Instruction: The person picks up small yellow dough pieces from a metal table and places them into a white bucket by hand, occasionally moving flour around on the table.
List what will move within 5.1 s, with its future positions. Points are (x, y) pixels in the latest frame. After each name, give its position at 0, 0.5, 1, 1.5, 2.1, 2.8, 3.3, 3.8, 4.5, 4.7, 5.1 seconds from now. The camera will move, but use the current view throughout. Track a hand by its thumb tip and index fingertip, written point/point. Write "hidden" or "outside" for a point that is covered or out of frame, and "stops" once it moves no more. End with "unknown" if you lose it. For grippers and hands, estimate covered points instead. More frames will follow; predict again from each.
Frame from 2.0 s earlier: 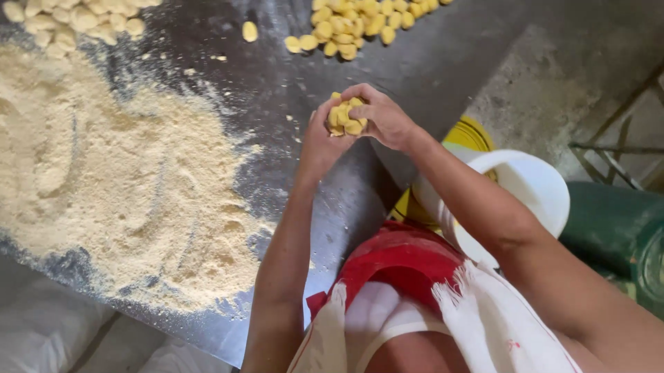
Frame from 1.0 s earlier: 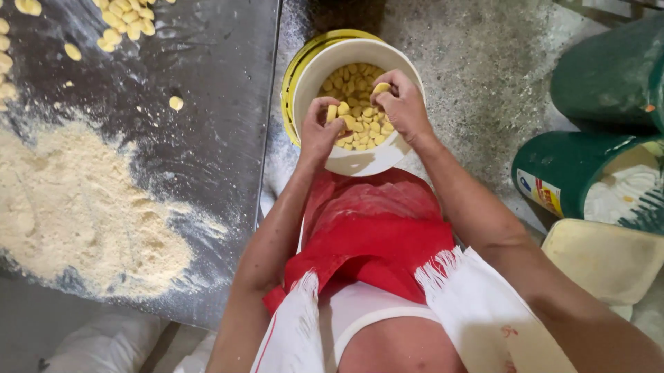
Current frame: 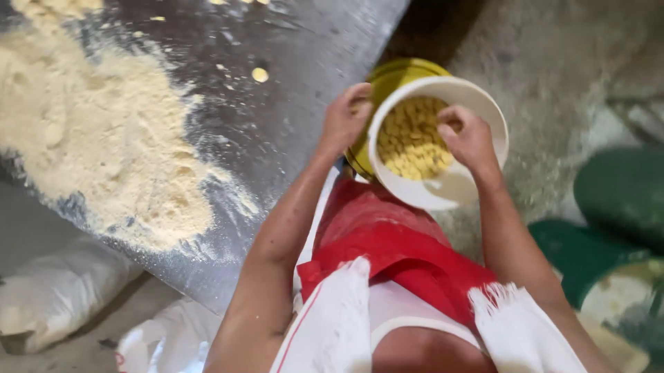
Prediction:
few yellow dough pieces: outside outside (250, 29) (308, 75) hidden hidden hidden hidden hidden hidden hidden
handful of yellow dough pieces: hidden hidden hidden hidden hidden (384, 169) (357, 188) (369, 172) (364, 152) (392, 139) (387, 152)
left hand: (368, 105)/(367, 85) (236, 22)/outside (248, 29)/(253, 21) (304, 78)/(310, 71) (397, 144)/(406, 133) (386, 143)/(389, 133) unknown
right hand: (441, 127)/(441, 116) (373, 107)/(383, 92) (278, 59)/(287, 54) (307, 79)/(311, 66) (408, 146)/(417, 127) (394, 150)/(402, 144) (371, 160)/(371, 162) (394, 127)/(393, 131) (402, 101)/(400, 102) (411, 91)/(411, 91) (402, 108)/(399, 110)

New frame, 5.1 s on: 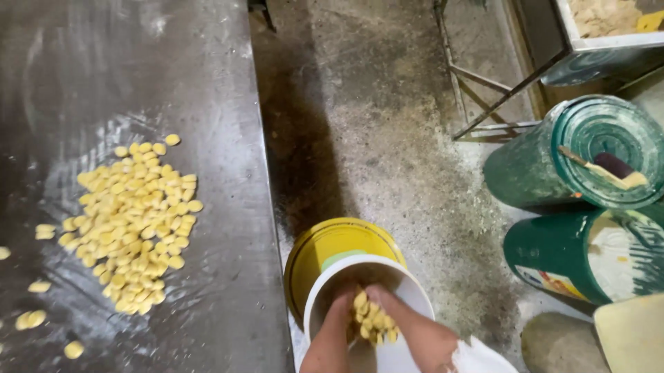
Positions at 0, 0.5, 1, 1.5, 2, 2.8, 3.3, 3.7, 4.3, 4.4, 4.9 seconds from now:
handful of yellow dough pieces: (371, 317) (376, 330) (373, 306) (368, 310) (372, 303) (370, 293) (369, 305) (372, 295) (375, 289) (376, 288) (370, 293)
right hand: (352, 274)/(352, 273) (366, 302)/(367, 304) (373, 274)/(375, 272) (355, 283)/(350, 294) (371, 272)/(373, 274) (366, 277)/(364, 280) (371, 282)/(371, 274) (369, 277)/(370, 281) (386, 269)/(387, 266) (381, 268)/(383, 269) (366, 278)/(368, 281)

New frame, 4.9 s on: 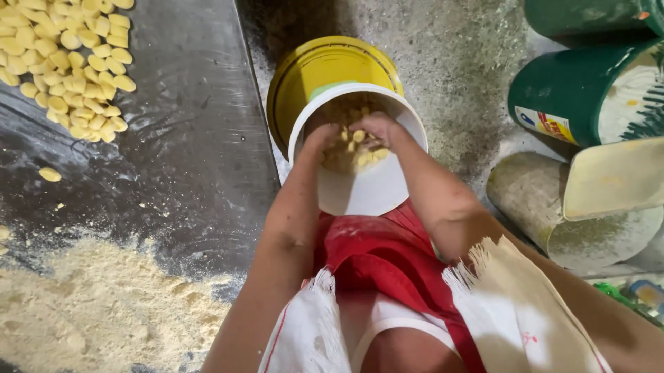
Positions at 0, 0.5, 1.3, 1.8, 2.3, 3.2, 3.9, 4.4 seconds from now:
handful of yellow dough pieces: (356, 143) (354, 146) (337, 125) (326, 127) (308, 103) (301, 121) (334, 105) (225, 178)
left hand: (339, 124)/(345, 130) (344, 126)/(341, 128) (330, 104)/(324, 88) (346, 123)/(320, 88) (326, 107)/(302, 62) (316, 116)/(295, 79) (350, 110)/(326, 77) (235, 188)/(194, 169)
right hand: (353, 126)/(355, 130) (356, 124)/(364, 128) (341, 83)/(319, 101) (313, 85)/(301, 98) (296, 63)/(277, 76) (284, 75)/(269, 87) (323, 70)/(309, 83) (212, 167)/(200, 153)

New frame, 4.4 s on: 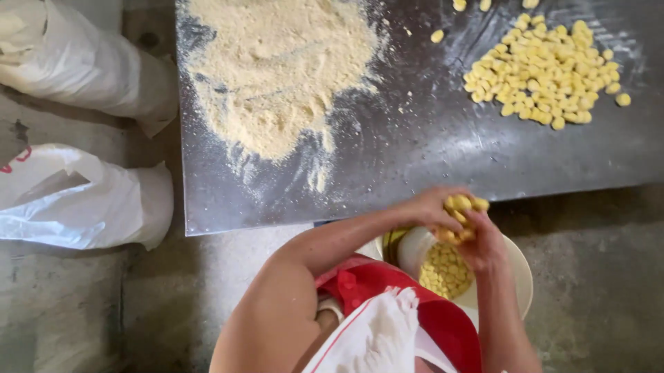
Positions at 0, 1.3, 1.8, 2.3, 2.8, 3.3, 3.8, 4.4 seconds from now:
handful of yellow dough pieces: (460, 218) outside (264, 3) stops
handful of yellow dough pieces: hidden hidden hidden hidden hidden (344, 277) (394, 278) (405, 276)
left hand: (462, 229)/(476, 203) outside outside (348, 68)/(352, 56) (428, 272)/(429, 271) (406, 259)/(399, 251) (448, 278)/(439, 284) (436, 299)/(436, 293)
right hand: (468, 211)/(466, 197) outside outside (437, 191)/(434, 186) (414, 270)/(415, 273) (399, 260)/(391, 261) (454, 284)/(438, 266) (446, 289)/(429, 272)

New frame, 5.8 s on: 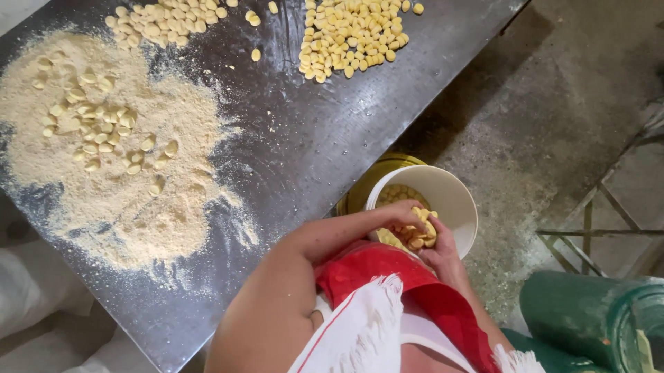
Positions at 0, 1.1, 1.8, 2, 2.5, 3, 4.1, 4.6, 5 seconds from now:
handful of yellow dough pieces: (417, 228) (268, 174) (177, 160) (177, 160) hidden hidden hidden hidden hidden
handful of yellow dough pieces: hidden hidden hidden hidden hidden (358, 265) (342, 246) (331, 225) (335, 229)
left hand: (425, 233)/(424, 211) (209, 168)/(205, 150) (91, 162)/(87, 151) (133, 144)/(130, 134) (385, 243)/(391, 227) (366, 242)/(365, 234) (356, 243)/(359, 234) (342, 212)/(344, 211) (341, 220)/(343, 217)
right hand: (429, 215)/(412, 214) (212, 154)/(212, 158) (129, 109)/(122, 101) (196, 124)/(196, 123) (398, 234)/(402, 225) (368, 244)/(374, 250) (353, 224)/(339, 223) (341, 210)/(330, 210) (344, 218)/(338, 215)

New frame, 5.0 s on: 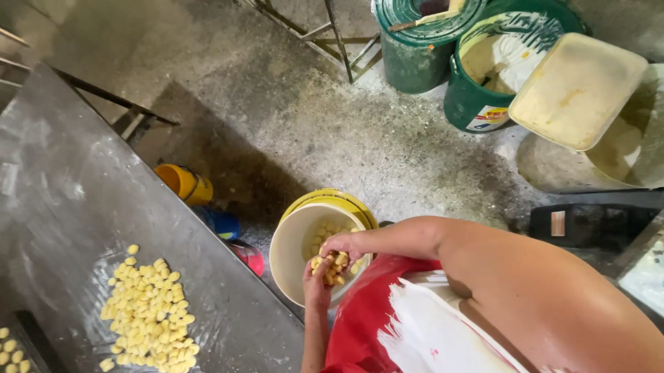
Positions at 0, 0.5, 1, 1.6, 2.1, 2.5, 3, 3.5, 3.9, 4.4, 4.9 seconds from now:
handful of yellow dough pieces: (331, 267) (330, 266) (340, 233) (339, 209) (291, 254) outside outside hidden hidden hidden hidden
handful of yellow dough pieces: hidden hidden hidden hidden hidden hidden hidden hidden (387, 221) (360, 254) (373, 241)
left hand: (323, 261)/(322, 255) (312, 265)/(317, 259) (328, 225)/(328, 221) (328, 198)/(327, 196) (277, 258)/(276, 248) outside outside (355, 206)/(351, 196) (356, 211)/(360, 214) (277, 265)/(299, 274) (380, 245)/(371, 228)
right hand: (322, 257)/(319, 259) (332, 262)/(320, 253) (336, 226)/(327, 222) (332, 199)/(327, 204) (288, 241)/(290, 241) outside outside/(206, 372) (355, 188)/(357, 175) (366, 211)/(368, 203) (367, 249)/(379, 253) (346, 229)/(351, 242)

